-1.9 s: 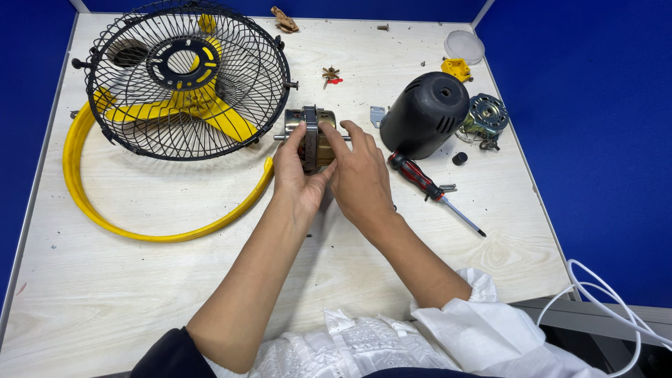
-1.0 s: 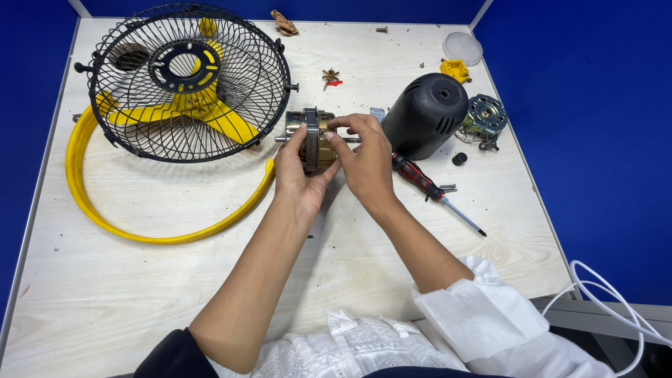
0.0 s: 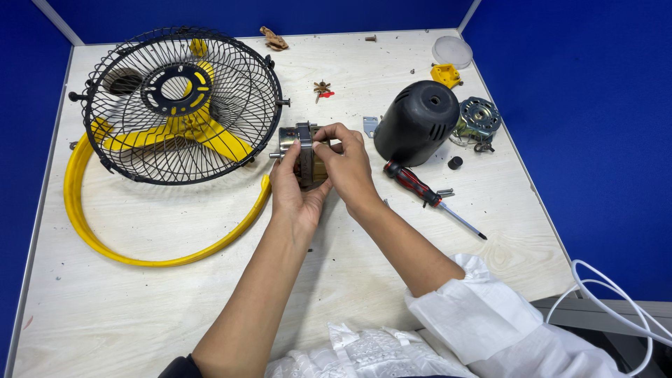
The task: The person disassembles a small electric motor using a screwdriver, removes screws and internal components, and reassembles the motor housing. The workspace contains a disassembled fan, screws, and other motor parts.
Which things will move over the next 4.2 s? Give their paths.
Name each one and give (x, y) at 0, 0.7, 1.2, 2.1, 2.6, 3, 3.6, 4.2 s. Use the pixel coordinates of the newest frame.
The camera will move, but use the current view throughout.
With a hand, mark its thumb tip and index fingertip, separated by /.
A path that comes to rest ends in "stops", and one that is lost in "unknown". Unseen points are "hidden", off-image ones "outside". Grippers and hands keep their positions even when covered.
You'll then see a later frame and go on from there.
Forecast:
metal fan motor with shaft: (304, 153) (312, 157) (311, 133) (314, 135) (309, 134) stops
left hand: (295, 142)/(303, 141) (306, 147)/(299, 142) (330, 147)/(282, 112) (338, 158)/(284, 113) (335, 156)/(277, 113) (333, 156)/(274, 114) stops
right hand: (313, 144)/(313, 141) (324, 147)/(323, 146) (344, 131)/(342, 129) (352, 174)/(342, 156) (348, 177)/(333, 160) (345, 177)/(332, 159) (345, 172)/(331, 162) (342, 182)/(332, 161)

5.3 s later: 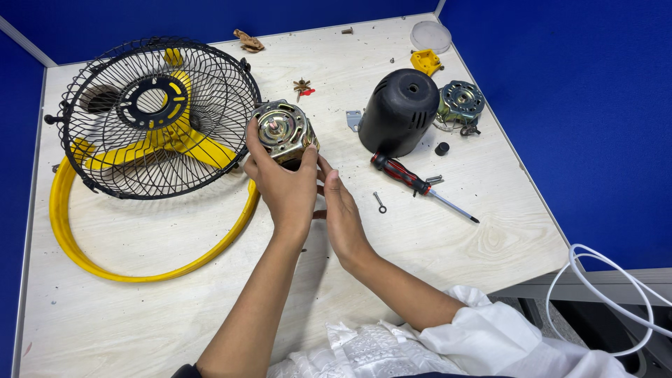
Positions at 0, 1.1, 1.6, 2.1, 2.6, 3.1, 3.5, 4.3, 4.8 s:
red and black screwdriver: (419, 185) (412, 189) (372, 93) (309, 101) (297, 105) (301, 97) (305, 105) (287, 98) (305, 92)
left hand: (313, 150)/(249, 118) (316, 155)/(250, 116) (318, 161)/(253, 113) (320, 162)/(261, 110) (324, 165)/(269, 110) (325, 165)/(268, 112) (325, 164)/(267, 110) (318, 159)/(254, 110) (320, 162)/(257, 112)
right hand: (335, 170)/(316, 155) (374, 180)/(387, 162) (386, 43)/(402, 31) (327, 49)/(352, 26) (302, 63)/(339, 11) (328, 26)/(326, 10) (286, 40)/(331, 14) (305, 65)/(313, 6) (298, 49)/(327, 11)

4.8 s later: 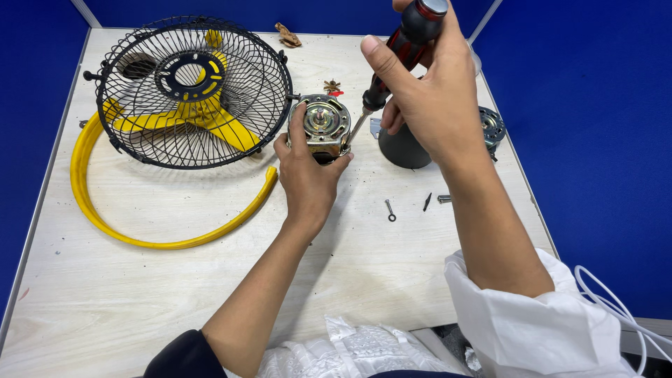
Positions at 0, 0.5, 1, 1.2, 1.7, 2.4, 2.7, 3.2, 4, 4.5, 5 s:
red and black screwdriver: (381, 86) (380, 87) (384, 91) (372, 84) (383, 90) (378, 80) (364, 81) (409, 69) (359, 226) stops
left hand: (351, 161)/(300, 103) (352, 160)/(301, 101) (351, 160)/(299, 103) (351, 160)/(300, 102) (353, 161)/(302, 102) (358, 154)/(295, 100) (358, 136)/(297, 103) (330, 126)/(286, 101) (337, 143)/(289, 100) stops
right hand: (369, 46)/(398, 15) (367, 64)/(397, 22) (378, 52)/(405, 1) (384, 51)/(388, 10) (363, 49)/(392, 37) (362, 56)/(394, 28) (333, 63)/(373, 23) (410, 32)/(438, 26) (338, 189)/(338, 161) (330, 195)/(337, 151) (327, 200)/(344, 149)

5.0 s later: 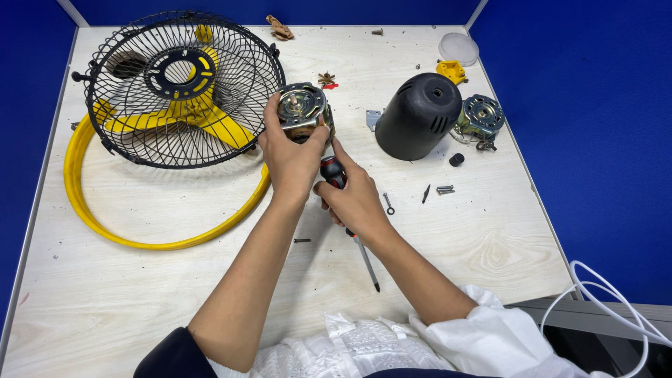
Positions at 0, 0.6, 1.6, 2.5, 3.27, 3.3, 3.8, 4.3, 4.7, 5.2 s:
red and black screwdriver: (348, 216) (348, 216) (348, 217) (344, 220) (350, 214) (352, 213) (388, 167) (384, 55) (356, 59) (346, 60)
left hand: (324, 134)/(274, 96) (325, 135)/(275, 96) (322, 131)/(271, 97) (319, 129)/(265, 98) (319, 131)/(268, 97) (319, 131)/(268, 98) (324, 132)/(270, 95) (335, 144)/(275, 91) stops
right hand: (320, 192)/(336, 141) (317, 192)/(335, 138) (314, 194)/(335, 140) (310, 200)/(333, 143) (315, 191)/(329, 138) (316, 191)/(328, 138) (377, 110)/(373, 112) outside (361, 0)/outside (333, 6)/(361, 2)

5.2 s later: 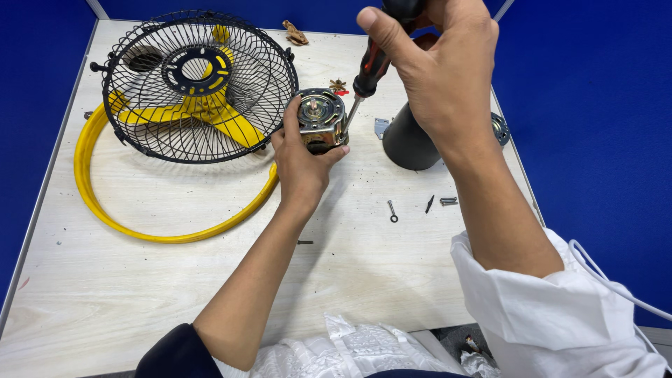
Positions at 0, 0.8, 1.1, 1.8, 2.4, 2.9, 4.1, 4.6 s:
right hand: (365, 21)/(389, 18) (340, 8)/(365, 18) outside/(365, 1) (343, 36)/(366, 34) (364, 20)/(372, 18) (339, 48)/(368, 25) (335, 59)/(363, 32) (355, 50)/(380, 15)

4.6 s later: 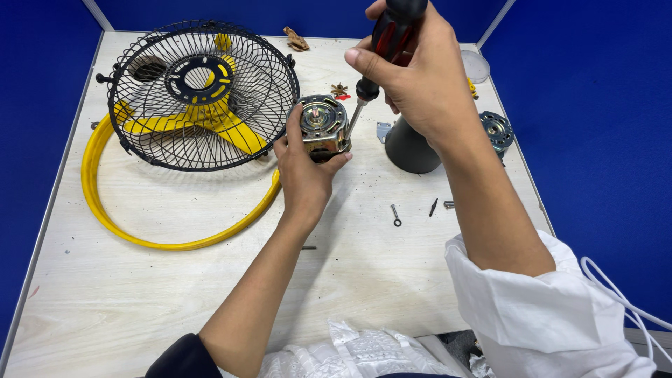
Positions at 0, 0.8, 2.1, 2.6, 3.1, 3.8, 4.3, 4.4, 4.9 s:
red and black screwdriver: (373, 76) (357, 74) (365, 74) (360, 78) (365, 71) (366, 76) (354, 65) (348, 63) (356, 64)
left hand: (349, 159)/(297, 104) (349, 159)/(297, 106) (349, 160)/(296, 107) (350, 159)/(300, 104) (349, 160)/(297, 106) (350, 162)/(301, 105) (364, 142)/(302, 107) (364, 142)/(306, 105) (358, 144)/(297, 109)
right hand: (353, 58)/(377, 22) (354, 64)/(357, 15) (357, 62)/(365, 16) (334, 68)/(358, 57) (362, 60)/(362, 17) (352, 59)/(367, 21) (319, 79)/(352, 53) (310, 80)/(348, 51) (312, 74)/(350, 54)

